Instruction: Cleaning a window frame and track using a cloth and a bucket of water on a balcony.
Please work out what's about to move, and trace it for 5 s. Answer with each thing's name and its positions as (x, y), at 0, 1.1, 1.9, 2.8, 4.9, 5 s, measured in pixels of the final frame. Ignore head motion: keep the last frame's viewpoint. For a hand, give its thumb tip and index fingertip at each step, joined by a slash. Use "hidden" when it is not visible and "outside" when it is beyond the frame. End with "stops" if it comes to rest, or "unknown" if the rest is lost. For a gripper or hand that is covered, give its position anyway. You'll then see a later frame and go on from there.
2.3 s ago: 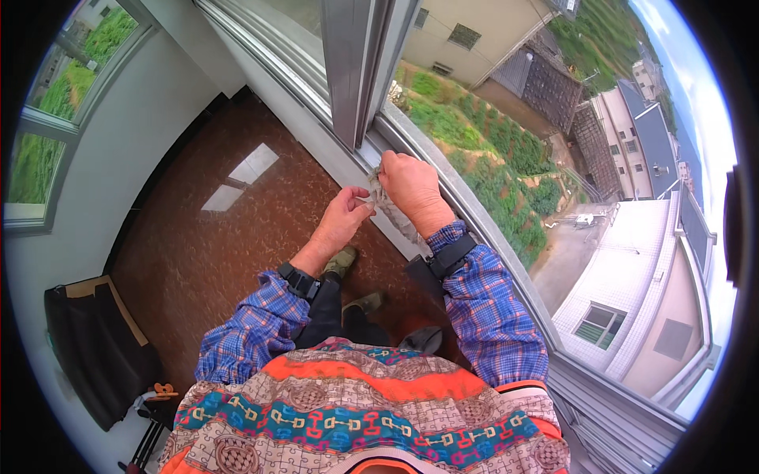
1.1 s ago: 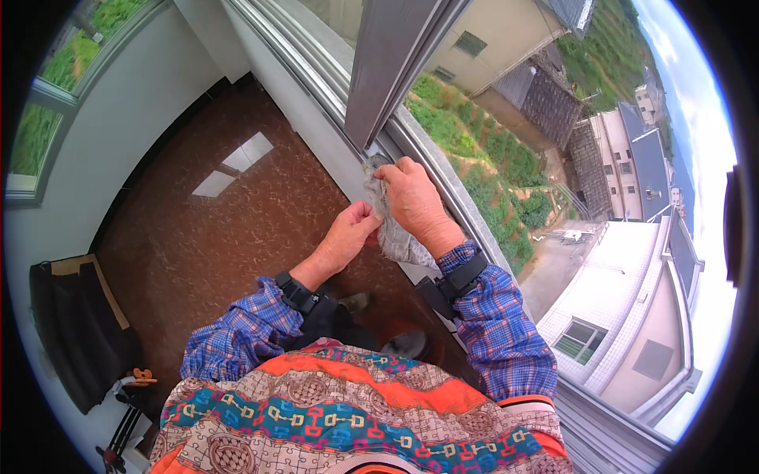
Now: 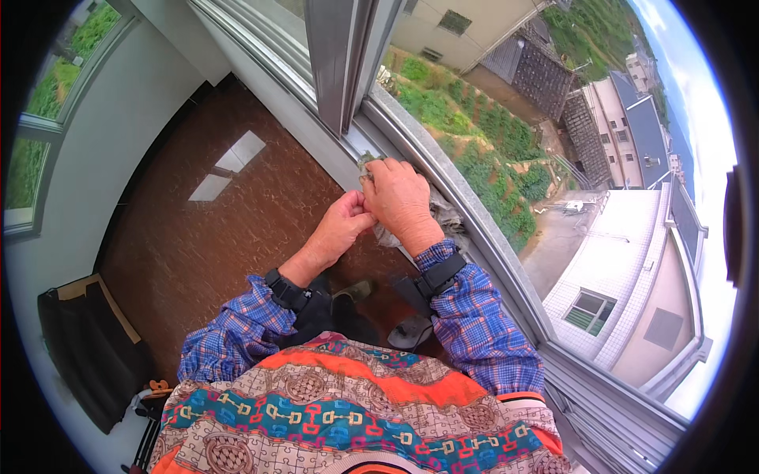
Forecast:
grey-white cleaning cloth: (409, 219) (384, 218) (384, 217) (378, 201) (405, 206) (401, 202)
left hand: (375, 211)/(373, 203) (360, 202)/(355, 194) (372, 222)/(368, 212) (361, 196)/(357, 187) (376, 183)/(349, 178) (377, 178)/(346, 171)
right hand: (367, 182)/(372, 173) (367, 180)/(374, 179) (379, 174)/(381, 167) (363, 143)/(369, 139) (473, 321)/(476, 313) (471, 328)/(474, 321)

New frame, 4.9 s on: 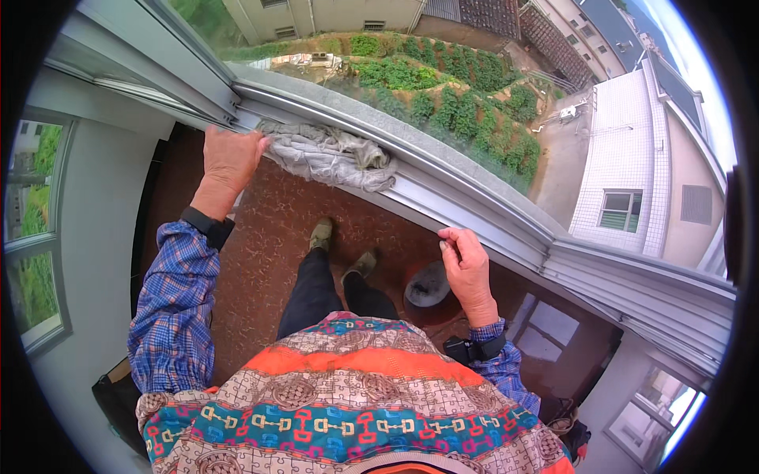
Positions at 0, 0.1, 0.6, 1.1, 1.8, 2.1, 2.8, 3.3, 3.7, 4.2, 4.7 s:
grey-white cleaning cloth: (326, 155) (323, 154) (395, 180) (500, 230) (498, 235) (515, 238) (523, 246) (494, 247) (481, 238) (475, 239) (483, 220)
left hand: (287, 147)/(264, 154) (288, 143)/(260, 150) (421, 213)/(393, 212) (511, 262)/(496, 257) (476, 244)/(472, 236) (496, 267)/(520, 257) (505, 254)/(525, 253) (483, 234)/(492, 224) (473, 231)/(488, 220) (479, 239)/(498, 230) (501, 266)/(517, 261)
right hand: (445, 244)/(443, 233) (449, 253)/(448, 244) (468, 258)/(469, 250) (493, 319)/(496, 311) (481, 337)/(485, 332) (477, 335)/(480, 330) (481, 321)/(487, 315) (485, 262)/(487, 255) (489, 262)/(492, 258) (464, 250)/(457, 244) (519, 279)/(530, 276)

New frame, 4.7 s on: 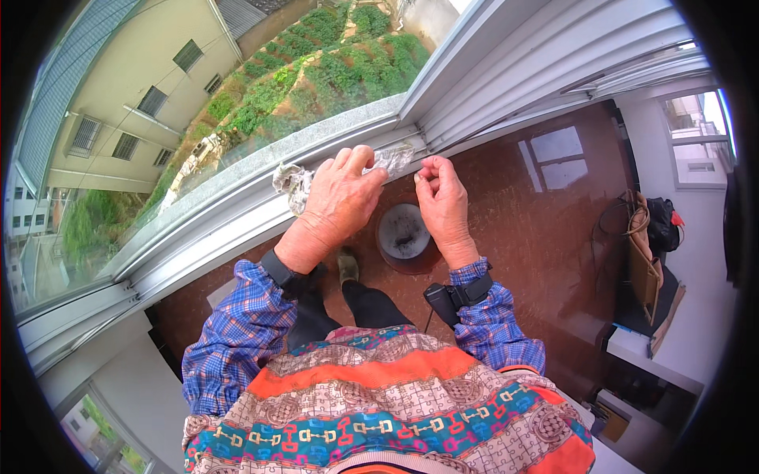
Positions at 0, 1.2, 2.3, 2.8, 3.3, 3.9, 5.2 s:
grey-white cleaning cloth: (311, 180) (320, 175) (315, 173) (322, 172) (319, 169) (279, 182) (342, 173)
left hand: (376, 192)/(385, 172) (413, 157)/(413, 149) (402, 168)/(391, 167) (403, 157)/(422, 145) (399, 164)/(419, 153) (316, 205)/(326, 196) (315, 208)/(323, 186)
right hand: (417, 178)/(424, 164) (439, 268)/(439, 260) (434, 259)/(433, 253) (433, 264)/(432, 258) (429, 264)/(428, 258) (431, 261)/(430, 256) (380, 178)/(387, 174)

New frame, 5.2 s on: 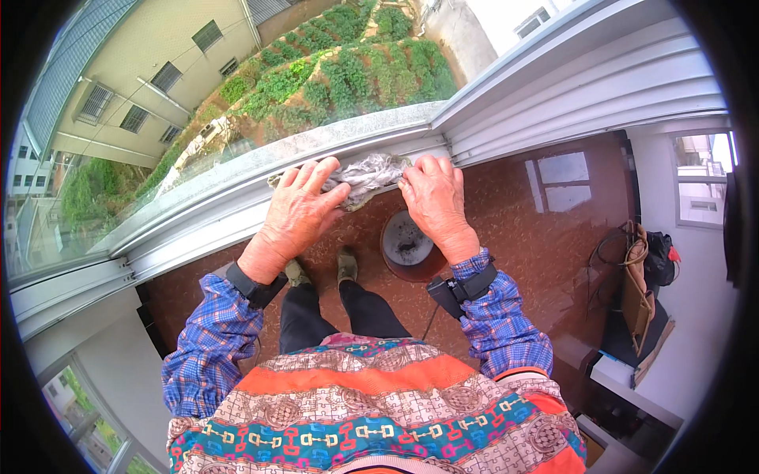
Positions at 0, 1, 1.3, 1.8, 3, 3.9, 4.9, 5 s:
grey-white cleaning cloth: (365, 174) (381, 175) (380, 174) (392, 167) (366, 171) (397, 162) (341, 183) (356, 176)
left hand: (334, 207)/(346, 186) (367, 194)/(375, 181) (362, 198)/(368, 186) (379, 191)/(389, 175) (362, 192)/(368, 177) (383, 194)/(386, 177) (331, 203)/(333, 192) (339, 203)/(340, 192)
right hand: (402, 185)/(409, 182) (429, 171)/(437, 164) (427, 161)/(432, 162) (423, 175)/(437, 156) (380, 171)/(373, 158) (432, 163)/(434, 143) (372, 198)/(367, 171) (406, 197)/(401, 169)

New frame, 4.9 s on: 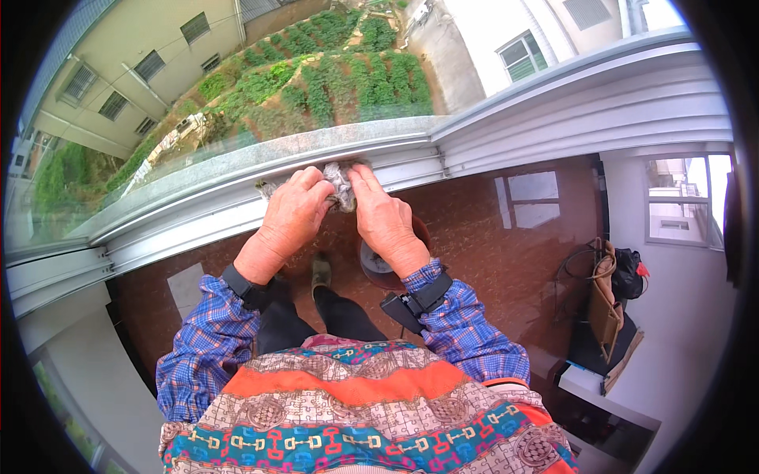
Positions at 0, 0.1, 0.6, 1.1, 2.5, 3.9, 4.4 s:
grey-white cleaning cloth: (338, 185) (353, 180) (330, 183) (357, 178) (307, 192) (319, 198) (336, 192)
left hand: (327, 204)/(331, 193) (335, 205)/(338, 194) (320, 205)/(323, 192) (349, 207)/(350, 191) (286, 219)/(288, 201) (388, 213)/(397, 190) (430, 196)/(434, 180)
right hand: (366, 203)/(362, 176) (399, 204)/(395, 176) (371, 212)/(360, 185) (390, 206)/(384, 177) (345, 183)/(346, 175) (425, 184)/(422, 171) (438, 236)/(434, 226)

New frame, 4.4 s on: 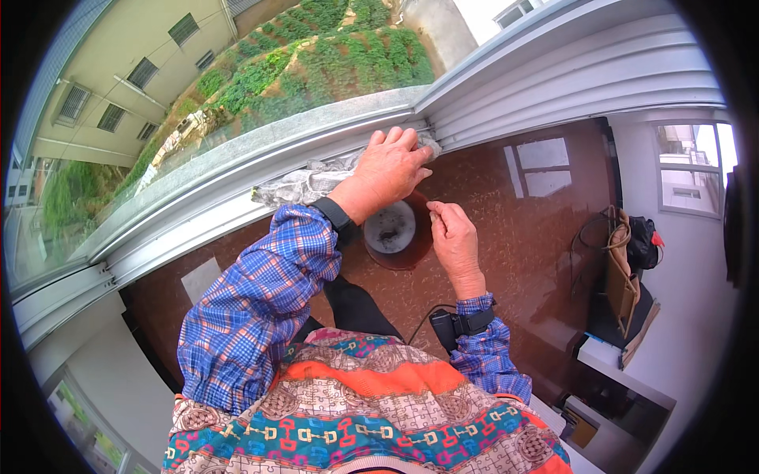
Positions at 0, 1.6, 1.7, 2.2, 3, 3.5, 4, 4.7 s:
grey-white cleaning cloth: (323, 178) (392, 167) (396, 164) (417, 151) (422, 150) (316, 191) (188, 235) (307, 188)
left hand: (424, 174)/(427, 155) (385, 158)/(393, 150) (391, 155)/(399, 144) (417, 134)/(414, 134) (427, 144)/(417, 137) (312, 187)/(302, 176) (187, 234)/(181, 234) (268, 228)/(271, 192)
right hand: (437, 216)/(432, 205) (428, 230)/(423, 221) (426, 237)/(422, 228) (415, 242)/(410, 232) (430, 251)/(427, 240) (409, 220)/(403, 210) (335, 193)/(332, 182) (352, 173)/(355, 150)

